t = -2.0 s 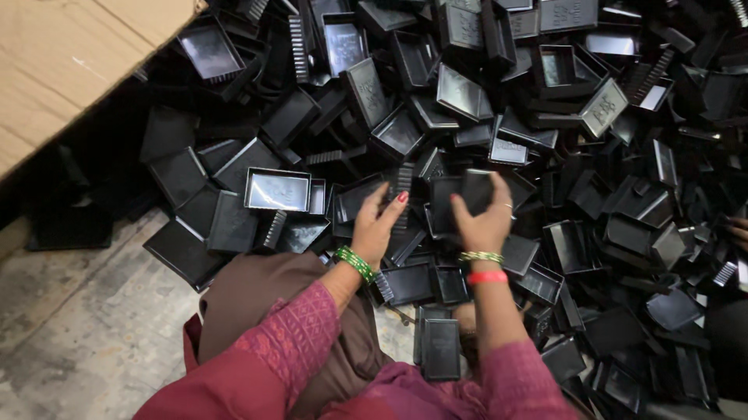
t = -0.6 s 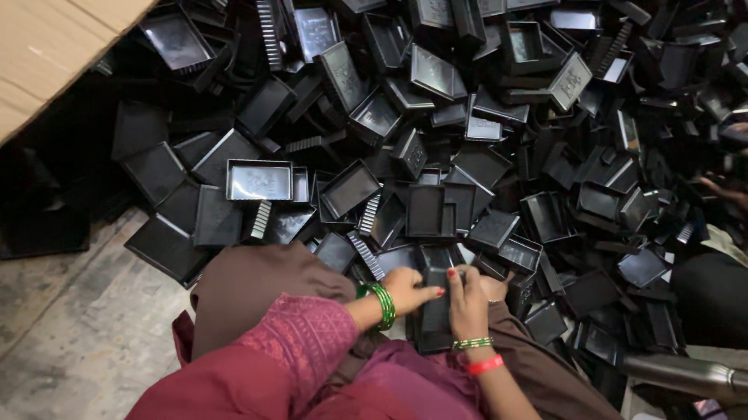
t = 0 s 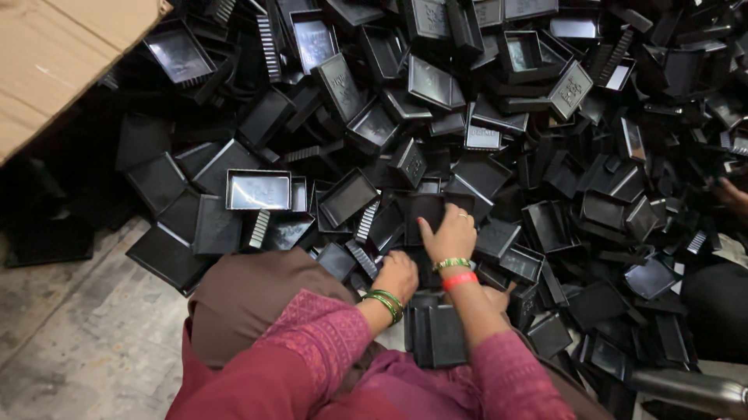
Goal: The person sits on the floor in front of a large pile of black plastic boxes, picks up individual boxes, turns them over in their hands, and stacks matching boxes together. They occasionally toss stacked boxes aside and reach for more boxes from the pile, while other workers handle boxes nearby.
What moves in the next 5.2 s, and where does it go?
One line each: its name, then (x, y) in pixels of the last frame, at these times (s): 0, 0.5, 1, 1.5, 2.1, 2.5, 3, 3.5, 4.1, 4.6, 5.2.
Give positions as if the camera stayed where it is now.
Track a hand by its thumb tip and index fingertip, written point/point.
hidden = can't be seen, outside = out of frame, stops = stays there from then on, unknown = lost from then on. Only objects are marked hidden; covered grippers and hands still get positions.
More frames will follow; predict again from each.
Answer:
black plastic box lid: hidden (422, 207) (401, 211) (400, 252) (390, 221) (390, 221) (402, 229) (450, 319) (452, 343) stops
black ribbed box base: (428, 217) (466, 215) (434, 221) (468, 233) (401, 218) (402, 218) (408, 230) (450, 322) (451, 348) stops
left hand: (411, 269)/(405, 259) (411, 211)/(414, 196) (411, 217)/(384, 181) (393, 246)/(390, 242) (370, 189)/(400, 201) (369, 189)/(412, 203) (405, 206)/(412, 197) (454, 294)/(429, 294) (401, 239)/(387, 197) (373, 163)/(349, 150) (350, 153)/(346, 150)
right hand: (422, 212)/(449, 201) (468, 208)/(471, 208) (447, 208)/(447, 201) (482, 215)/(480, 206) (394, 218)/(415, 194) (391, 226)/(414, 196) (423, 217)/(417, 209) (478, 290)/(475, 296) (443, 216)/(455, 197) (476, 190)/(493, 176) (457, 194)/(468, 191)

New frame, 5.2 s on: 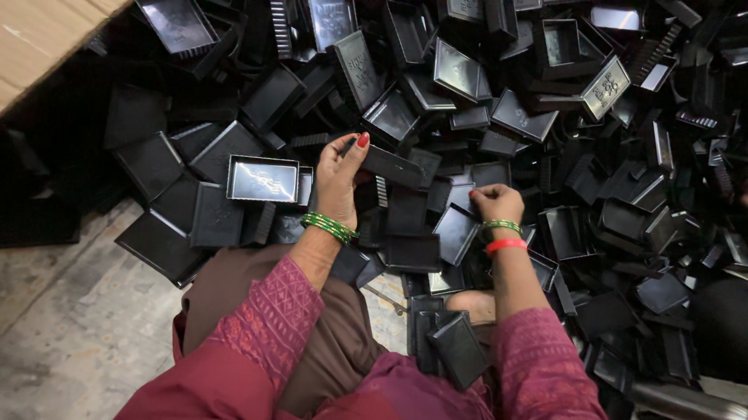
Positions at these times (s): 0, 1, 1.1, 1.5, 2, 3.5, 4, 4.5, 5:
black ribbed box base: (389, 166) (387, 182) (395, 192) (400, 196) (456, 241) hidden hidden hidden hidden
black plastic box lid: (491, 176) (507, 175) (478, 180) (410, 192) (463, 236) hidden hidden hidden hidden
black plastic box lid: hidden hidden hidden hidden hidden (358, 179) (425, 208) (421, 203) (409, 202)
left hand: (362, 141)/(357, 136) (384, 153)/(393, 140) (381, 153)/(398, 145) (382, 164)/(398, 154) (457, 235)/(449, 216) (426, 251)/(425, 218) (392, 170)/(416, 183) (400, 178)/(413, 177) (396, 186)/(407, 176)
right hand: (469, 188)/(480, 186) (486, 182)/(514, 160) (481, 187)/(484, 163) (399, 198)/(419, 164) (487, 217)/(473, 213) (379, 181)/(370, 167) (426, 203)/(417, 187) (425, 190)/(413, 181) (411, 193)/(418, 174)

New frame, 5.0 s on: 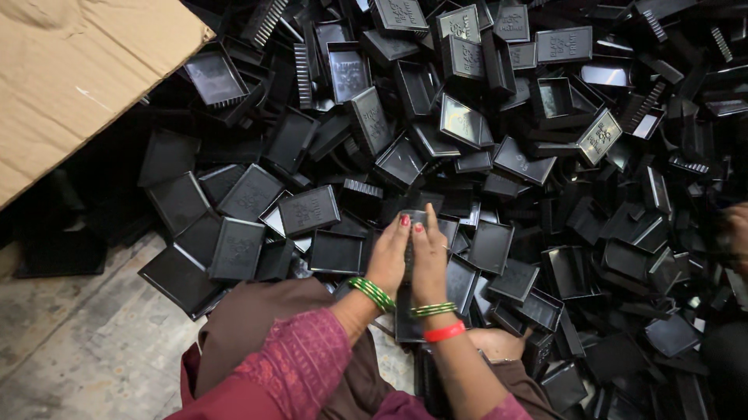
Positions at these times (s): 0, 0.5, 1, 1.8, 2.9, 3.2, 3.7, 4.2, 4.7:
black ribbed box base: (407, 243) (403, 245) (405, 237) (474, 383) hidden hidden hidden hidden hidden
black plastic box lid: (416, 237) (409, 239) (412, 237) (478, 380) hidden hidden hidden hidden hidden
black embossed box lid: (310, 210) (310, 210) (310, 210) (322, 216) (422, 248) (420, 257) (422, 265) (456, 315) (473, 378)
black ribbed box base: hidden hidden hidden hidden (446, 244) (429, 255) (427, 264) (458, 318) (473, 382)
left hand: (403, 222)/(414, 213) (399, 224)/(408, 216) (415, 233)/(407, 216) (353, 222)/(339, 181) (416, 214)/(423, 212) (409, 221)/(428, 221) (412, 231)/(423, 220) (459, 303)/(442, 308) (347, 257)/(340, 231)
right hand: (417, 229)/(425, 210) (408, 229)/(411, 208) (422, 230)/(417, 207) (472, 332)/(479, 335) (450, 237)/(458, 228) (431, 241)/(437, 215) (432, 232)/(434, 211) (481, 286)/(482, 281) (551, 261)/(573, 258)

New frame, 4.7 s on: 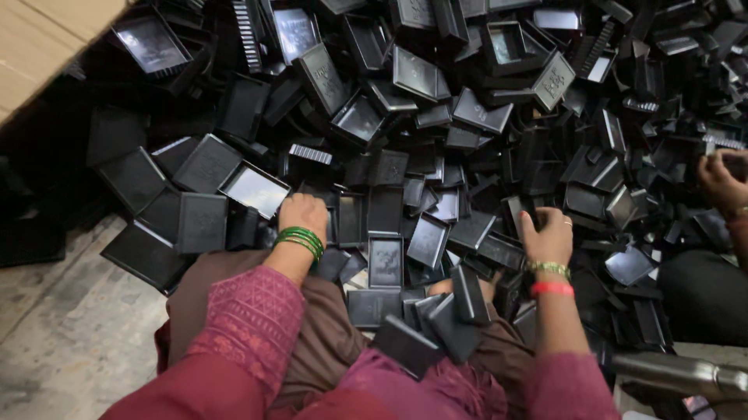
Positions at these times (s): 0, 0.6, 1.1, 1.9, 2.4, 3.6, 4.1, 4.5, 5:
black open box tray: (313, 224) (384, 209) (385, 203) (380, 210) (381, 214) hidden hidden (425, 365) (425, 365)
black plastic box lid: (522, 222) (439, 211) (437, 201) (391, 202) (392, 207) hidden hidden (426, 362) (426, 362)
black ribbed box base: (358, 120) (358, 120) (358, 120) (358, 120) (358, 120) (363, 119) (334, 89) (399, 205) (396, 220)
black plastic box lid: hidden hidden hidden hidden hidden hidden (468, 75) (454, 219) (411, 217)
left hand: (322, 228)/(313, 203) (388, 186)/(383, 189) (387, 190)/(393, 185) (368, 182)/(392, 168) (374, 190)/(390, 180) (391, 138)/(359, 106) (362, 111)/(312, 75) (387, 164)/(418, 179) (383, 196)/(404, 193)
right hand: (518, 212)/(539, 207) (446, 204)/(478, 201) (449, 194)/(457, 177) (393, 209)/(411, 170) (393, 210)/(402, 176) (417, 122)/(441, 96) (446, 104)/(475, 57) (458, 203)/(455, 174) (405, 210)/(415, 187)

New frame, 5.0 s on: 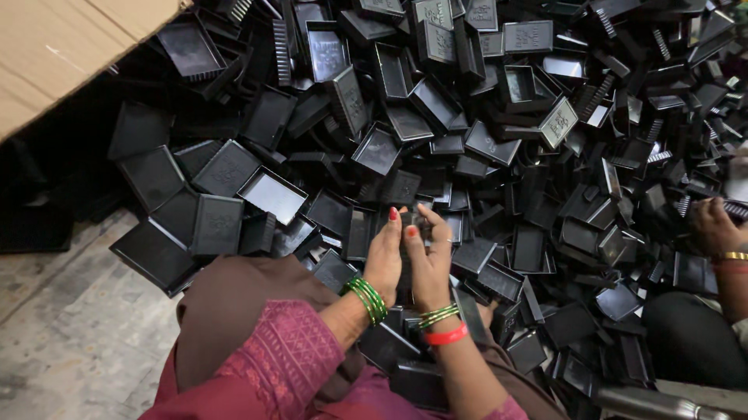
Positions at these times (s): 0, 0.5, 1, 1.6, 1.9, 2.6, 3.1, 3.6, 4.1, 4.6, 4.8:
black ribbed box base: (404, 239) (441, 274) hidden hidden hidden hidden hidden hidden hidden hidden hidden
black plastic box lid: (416, 237) (446, 270) hidden hidden hidden hidden hidden hidden hidden hidden hidden
black open box tray: (376, 150) (376, 150) (376, 150) (355, 127) (385, 196) (389, 187) (455, 297) (408, 379) stops
black plastic box lid: (436, 104) (436, 104) (436, 104) (425, 121) (399, 192) (398, 186) (460, 293) (408, 372) stops
black ribbed box base: hidden hidden hidden hidden hidden hidden (359, 235) (362, 233) (435, 235) (392, 221) (389, 215)
left hand: (392, 215)/(410, 213) (450, 270)/(430, 271) (399, 174)/(355, 136) (372, 136)/(343, 116) (371, 155)/(388, 148) (407, 185)/(398, 168) (456, 295)/(433, 291) (384, 225)/(368, 216) (433, 223)/(419, 220) (393, 179)/(406, 197) (389, 175)/(402, 199)
right hand: (412, 230)/(422, 208) (468, 241)/(459, 249) (457, 236)/(462, 226) (429, 126)/(438, 117) (400, 200)/(411, 169) (412, 208)/(413, 186) (481, 271)/(472, 283) (487, 269)/(505, 272) (432, 241)/(451, 223) (469, 217)/(480, 203) (471, 219)/(481, 211)

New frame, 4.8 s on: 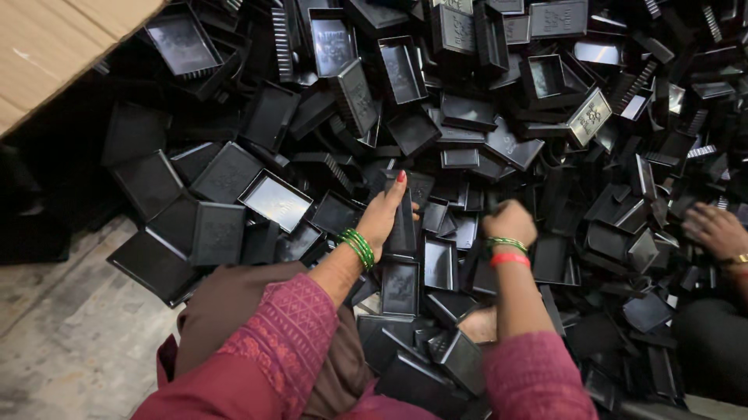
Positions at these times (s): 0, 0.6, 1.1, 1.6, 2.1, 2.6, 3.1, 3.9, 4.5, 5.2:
black ribbed box base: (400, 219) (415, 238) (413, 241) (418, 251) (454, 286) outside outside outside outside hidden
black plastic box lid: (496, 213) (433, 246) (420, 245) (425, 253) (459, 285) (475, 419) (475, 419) (475, 419) (475, 419) hidden
black plastic box half: hidden hidden hidden hidden hidden hidden (467, 220) (467, 238) (446, 234) (430, 236)
left hand: (401, 173)/(414, 197) (405, 189)/(423, 191) (401, 197)/(425, 197) (406, 209)/(415, 200) (457, 267)/(443, 252) (424, 288)/(405, 277) (398, 256)/(396, 257) (424, 218)/(409, 222) (445, 209)/(442, 219) (419, 191)/(440, 212)
right hand: (488, 216)/(498, 208) (426, 225)/(434, 205) (427, 217)/(434, 192) (421, 220)/(423, 194) (481, 243)/(469, 244) (496, 331)/(497, 322) (456, 223)/(475, 224) (454, 244)/(467, 235) (432, 238)/(436, 227) (430, 228)/(444, 207)

